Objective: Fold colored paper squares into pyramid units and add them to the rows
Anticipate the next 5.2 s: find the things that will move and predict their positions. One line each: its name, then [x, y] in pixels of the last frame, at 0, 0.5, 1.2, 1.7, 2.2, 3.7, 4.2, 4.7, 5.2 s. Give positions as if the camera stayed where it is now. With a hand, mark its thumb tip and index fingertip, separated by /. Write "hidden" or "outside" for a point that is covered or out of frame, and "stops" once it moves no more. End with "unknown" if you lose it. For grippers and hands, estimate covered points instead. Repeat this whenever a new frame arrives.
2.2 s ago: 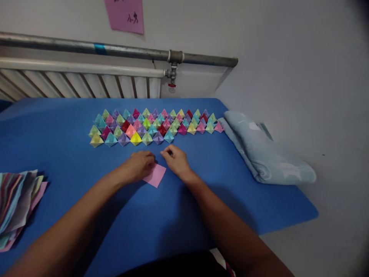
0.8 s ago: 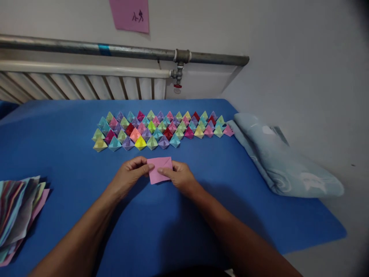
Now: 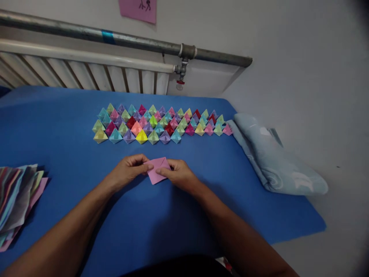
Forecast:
pink folded paper: [159, 170] [157, 165] [155, 174] [156, 170] [156, 170] [157, 170] [156, 170] [155, 174] [147, 159]
left hand: [154, 165]/[148, 170] [150, 166]/[152, 166] [148, 179]/[151, 178] [150, 171]/[146, 176] [150, 170]/[144, 175] [144, 182]/[155, 173] [152, 170]/[155, 162] [154, 173]/[154, 167] [146, 157]/[141, 154]
right hand: [157, 169]/[161, 173] [159, 164]/[156, 163] [164, 178]/[160, 176] [164, 171]/[166, 174] [163, 169]/[167, 174] [159, 190]/[157, 176] [160, 189]/[156, 175] [167, 181]/[165, 172] [160, 152]/[156, 154]

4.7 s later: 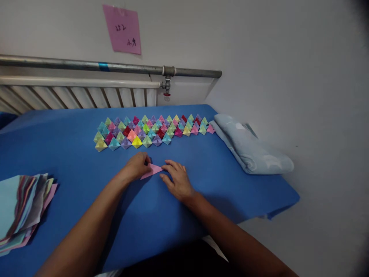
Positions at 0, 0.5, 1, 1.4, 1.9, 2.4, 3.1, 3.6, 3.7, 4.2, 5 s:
pink folded paper: [151, 170] [143, 156] [143, 155] [143, 155] [143, 155] [147, 159] [155, 152] [153, 154] [153, 154] [150, 158] [144, 162]
left hand: [150, 169]/[150, 164] [142, 155]/[138, 153] [142, 154]/[138, 152] [142, 154]/[138, 152] [141, 154]/[138, 152] [146, 154]/[142, 154] [147, 152]/[151, 154] [151, 155]/[149, 157] [151, 155]/[149, 157] [148, 152]/[150, 157] [146, 153]/[145, 159]
right hand: [161, 174]/[159, 168] [152, 149]/[150, 152] [146, 151]/[145, 153] [146, 152]/[144, 153] [147, 152]/[144, 152] [146, 157]/[147, 155] [157, 148]/[157, 152] [152, 152]/[152, 154] [151, 154]/[151, 154] [152, 158]/[147, 156] [153, 160]/[148, 155]

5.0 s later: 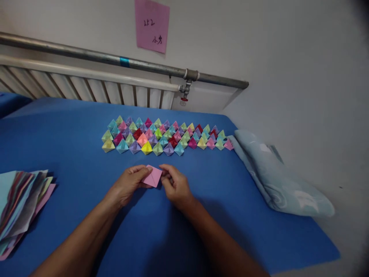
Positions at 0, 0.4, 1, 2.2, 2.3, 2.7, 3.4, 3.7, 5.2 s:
pink folded paper: [153, 176] [155, 178] [153, 178] [151, 180] [151, 185] [159, 233] [164, 243] [164, 243] [163, 241]
left hand: [157, 167]/[155, 173] [158, 168]/[157, 172] [155, 166]/[152, 171] [154, 171]/[150, 173] [157, 175]/[152, 177] [157, 205]/[154, 209] [155, 254]/[162, 245] [156, 254]/[163, 248] [157, 235]/[157, 230]
right hand: [163, 175]/[158, 167] [157, 173]/[161, 178] [156, 173]/[158, 180] [163, 182]/[159, 176] [161, 186]/[154, 183] [168, 236]/[162, 240] [176, 253]/[166, 246] [173, 252]/[167, 248] [168, 237]/[169, 238]

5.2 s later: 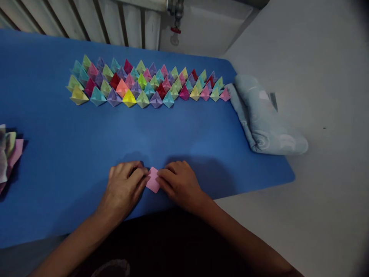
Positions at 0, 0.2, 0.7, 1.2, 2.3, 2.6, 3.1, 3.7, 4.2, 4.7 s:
pink folded paper: [153, 179] [153, 180] [154, 181] [153, 182] [158, 171] [157, 176] [158, 176] [160, 172] stops
left hand: [147, 175]/[147, 173] [142, 178]/[150, 175] [150, 169]/[158, 169] [148, 178]/[145, 176] [155, 171]/[155, 174] [154, 179]/[158, 174] [151, 180]/[156, 178] [156, 178]/[162, 174] [159, 174]/[159, 173] [158, 170]/[158, 167]
right hand: [158, 176]/[159, 177] [161, 175]/[158, 176] [168, 174]/[162, 174] [175, 173]/[171, 170] [161, 171]/[156, 171] [163, 179]/[155, 175] [165, 181]/[160, 179] [167, 178]/[162, 177] stops

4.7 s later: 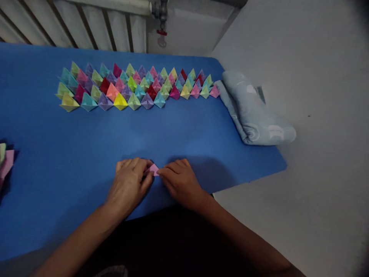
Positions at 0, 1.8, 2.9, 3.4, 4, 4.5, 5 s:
pink folded paper: [154, 169] hidden [135, 129] [129, 125] [132, 126] [138, 128] [131, 122]
right hand: [162, 174]/[157, 173] [176, 175]/[169, 171] [139, 125]/[132, 126] [137, 124]/[133, 122] [134, 122]/[137, 126] [137, 121]/[140, 128] [135, 120]/[136, 127]

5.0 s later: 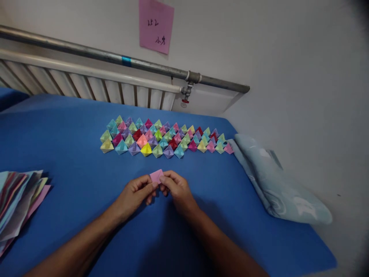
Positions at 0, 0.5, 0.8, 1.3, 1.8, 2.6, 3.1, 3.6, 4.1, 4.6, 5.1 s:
pink folded paper: [157, 177] [156, 183] [158, 183] [157, 193] [158, 239] [161, 260] stops
left hand: [160, 182]/[154, 193] [152, 183]/[157, 177] [155, 186]/[158, 181] [159, 190]/[155, 192] [162, 230]/[158, 231] [156, 275]/[162, 261] [155, 269]/[159, 262] [157, 262]/[156, 258] [160, 251]/[151, 259] [159, 250]/[157, 250] [149, 271]/[162, 250]
right hand: [161, 176]/[160, 181] [162, 182]/[156, 183] [162, 182]/[156, 181] [158, 195]/[158, 183] [167, 252]/[156, 251] [167, 272]/[161, 257] [167, 267]/[164, 259] [167, 257]/[165, 257] [165, 248]/[166, 254] [166, 246]/[168, 255] [163, 247]/[169, 254]

